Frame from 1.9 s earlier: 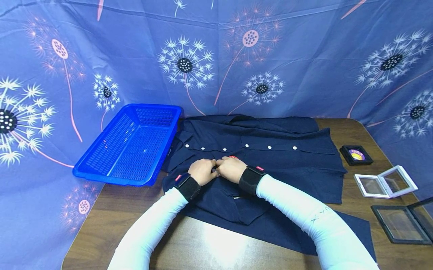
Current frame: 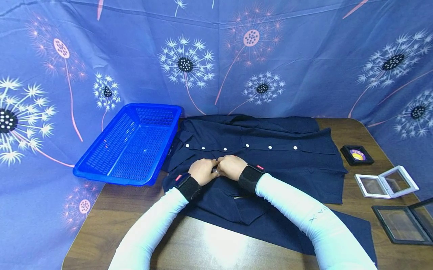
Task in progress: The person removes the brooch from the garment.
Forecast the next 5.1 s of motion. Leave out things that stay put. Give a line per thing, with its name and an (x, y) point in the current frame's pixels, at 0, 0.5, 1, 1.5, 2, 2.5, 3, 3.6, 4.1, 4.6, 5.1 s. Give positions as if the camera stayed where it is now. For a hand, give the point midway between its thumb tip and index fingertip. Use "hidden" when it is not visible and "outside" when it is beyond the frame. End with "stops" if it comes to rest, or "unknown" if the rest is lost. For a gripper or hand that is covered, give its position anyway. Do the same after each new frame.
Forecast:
right hand: (224, 176) (224, 174) (224, 173) (226, 175) (227, 175) (226, 175) (227, 174) (226, 170) (225, 167) (225, 166) (227, 164)

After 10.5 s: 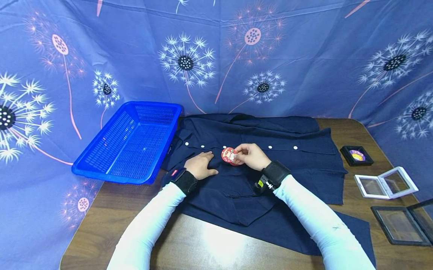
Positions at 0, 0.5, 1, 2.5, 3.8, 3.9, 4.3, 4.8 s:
round red brooch with cartoon figure and white back: (229, 155) (236, 149) (236, 148) (245, 140) stops
left hand: (220, 164) (219, 164) (219, 165) (220, 164) (233, 147) (234, 147) stops
right hand: (238, 157) (246, 152) (246, 150) (255, 142) stops

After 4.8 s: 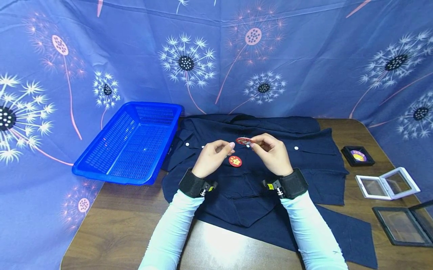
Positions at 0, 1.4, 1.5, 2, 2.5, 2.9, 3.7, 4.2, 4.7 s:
round red brooch with cartoon figure and white back: (245, 140) (239, 147) stops
right hand: (256, 144) (249, 148) (249, 149) (248, 150) (247, 149) (250, 145) (248, 144) (246, 149) (246, 151)

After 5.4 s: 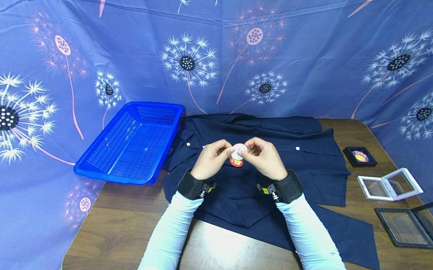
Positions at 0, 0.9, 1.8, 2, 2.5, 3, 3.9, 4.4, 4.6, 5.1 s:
right hand: (246, 152) (246, 152) (246, 152) (246, 152) (246, 152) (246, 152) (246, 149) (250, 144) (249, 146) (246, 153)

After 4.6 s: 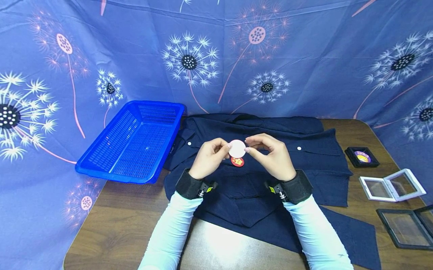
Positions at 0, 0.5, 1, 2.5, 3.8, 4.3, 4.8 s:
round red brooch with cartoon figure and white back: (237, 149) (235, 148) (236, 148) (242, 150) (316, 146) (346, 154) (366, 161)
right hand: (251, 146) (248, 153) (248, 154) (254, 153) (331, 151) (362, 159) (385, 167)

